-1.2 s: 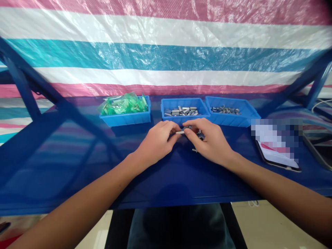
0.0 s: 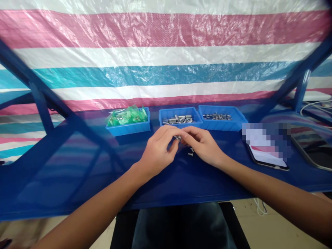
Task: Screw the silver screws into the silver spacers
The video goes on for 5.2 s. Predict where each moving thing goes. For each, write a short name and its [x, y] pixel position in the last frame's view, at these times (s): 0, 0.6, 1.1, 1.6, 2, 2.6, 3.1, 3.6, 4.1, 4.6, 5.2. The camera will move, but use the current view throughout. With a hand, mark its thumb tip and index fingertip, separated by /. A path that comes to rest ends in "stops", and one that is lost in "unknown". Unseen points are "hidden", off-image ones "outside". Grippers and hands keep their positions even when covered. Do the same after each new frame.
silver spacer: hidden hidden hidden hidden hidden [178, 135] [181, 135] [178, 137] [177, 128] [198, 118] hidden
left hand: [176, 140]/[184, 137] [179, 136]/[178, 130] [178, 139]/[178, 129] [176, 144]/[179, 135] [171, 143]/[174, 142] [176, 139]/[170, 125] [180, 140]/[176, 126] [176, 134]/[173, 130] [176, 140]/[171, 125] [190, 151]/[190, 146] [168, 139]/[167, 130]
right hand: [180, 134]/[178, 137] [185, 142]/[180, 139] [184, 139]/[182, 133] [193, 125]/[191, 116] [185, 136]/[182, 132] [182, 140]/[181, 136] [183, 137]/[183, 139] [178, 144]/[176, 136] [181, 129]/[177, 128] [196, 120]/[193, 122] [171, 140]/[169, 132]

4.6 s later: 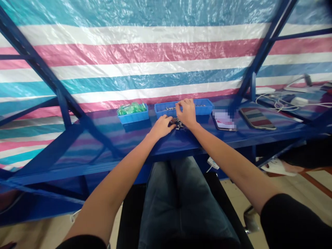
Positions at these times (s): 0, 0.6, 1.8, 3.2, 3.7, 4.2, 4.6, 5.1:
left hand: [176, 126]/[176, 124] [161, 120]/[160, 113] [162, 124]/[160, 118] [162, 120]/[163, 122] [161, 123]/[160, 118] [161, 124]/[162, 122] [165, 125]/[165, 124] [166, 126]/[168, 126]
right hand: [178, 105]/[177, 108] [163, 118]/[162, 115] [166, 121]/[164, 122] [165, 121]/[165, 119] [165, 123]/[162, 122] [173, 99]/[173, 100] [185, 127]/[182, 125] [189, 120]/[186, 117]

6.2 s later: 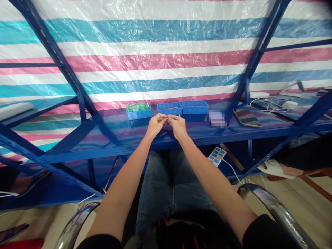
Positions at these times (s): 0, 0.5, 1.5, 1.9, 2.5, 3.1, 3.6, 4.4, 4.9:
left hand: [167, 120]/[167, 118] [165, 122]/[164, 118] [164, 126]/[168, 121] [165, 125]/[169, 121] [164, 124]/[167, 121] [171, 122]/[174, 119] [169, 121]/[172, 119] [170, 121]/[172, 120] [179, 127]/[178, 121]
right hand: [167, 117]/[167, 116] [165, 120]/[165, 117] [185, 113]/[186, 108] [183, 111]/[185, 109] [181, 113]/[180, 109] [173, 121]/[172, 117] [170, 120]/[173, 117] [170, 114]/[170, 121] [182, 123]/[179, 122]

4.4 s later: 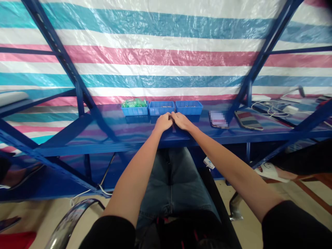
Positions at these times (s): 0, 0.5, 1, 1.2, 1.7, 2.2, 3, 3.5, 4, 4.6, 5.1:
pile of silver screws and spacers: [172, 118] [178, 122] stops
left hand: [171, 119]/[173, 118] [181, 126]/[179, 119] [179, 119]/[177, 119] [177, 117]/[176, 120] [176, 119]/[177, 118] [173, 120]/[175, 117] [173, 119]/[174, 115] [169, 122]/[170, 113] [169, 120]/[169, 111] [166, 122]/[169, 118] [167, 122]/[167, 119]
right hand: [172, 112]/[171, 119] [183, 122]/[181, 121] [187, 119]/[184, 116] [187, 119]/[184, 117] [175, 115]/[174, 116] [175, 117]/[176, 115] [176, 120]/[174, 117] [173, 121]/[170, 121] [173, 118]/[172, 117] [195, 84]/[197, 81] [182, 113]/[183, 112]

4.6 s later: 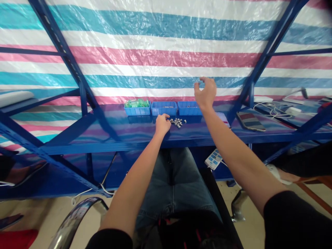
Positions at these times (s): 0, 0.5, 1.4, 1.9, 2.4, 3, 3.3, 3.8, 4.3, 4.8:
silver spacer: hidden hidden [170, 118] [171, 119] [169, 119] [174, 118] [174, 119] [173, 118] [172, 118] [181, 109]
left hand: [169, 123]/[171, 119] [170, 122]/[170, 120] [170, 119]/[170, 113] [171, 120]/[168, 112] [169, 120]/[167, 112] [174, 118]/[173, 115] [174, 118]/[174, 118] [171, 120]/[169, 113] [170, 124]/[170, 113] [171, 122]/[169, 114]
right hand: [197, 85]/[199, 82] [184, 113]/[185, 113] [172, 120]/[171, 119] [174, 121]/[172, 120] [172, 123]/[170, 124] [175, 119]/[174, 119] [175, 120]/[174, 119] [174, 118]/[173, 119] [172, 120]/[172, 117] [182, 111]/[180, 111]

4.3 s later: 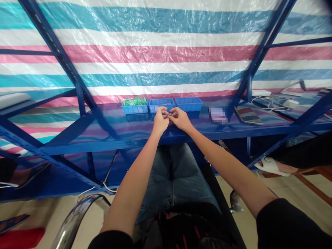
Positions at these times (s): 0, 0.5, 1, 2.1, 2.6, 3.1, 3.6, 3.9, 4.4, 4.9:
silver spacer: [169, 114] [178, 105] hidden hidden hidden hidden hidden hidden hidden hidden
silver spacer: hidden hidden hidden [169, 114] [169, 116] [170, 115] [169, 115] [171, 115] [171, 115] [181, 99]
left hand: [168, 120]/[167, 110] [168, 119]/[166, 111] [172, 124]/[173, 120] [168, 117]/[169, 113] [168, 117]/[167, 111] [169, 116]/[167, 111] [168, 112]/[170, 113] [170, 113]/[171, 115] [172, 115]/[168, 113] [169, 110]/[169, 114]
right hand: [169, 117]/[169, 114] [178, 107]/[176, 107] [185, 106]/[186, 107] [172, 117]/[169, 116] [171, 119]/[171, 120] [171, 120]/[169, 117] [172, 115]/[172, 116] [172, 115]/[171, 116] [172, 118]/[169, 117] [180, 100]/[179, 96]

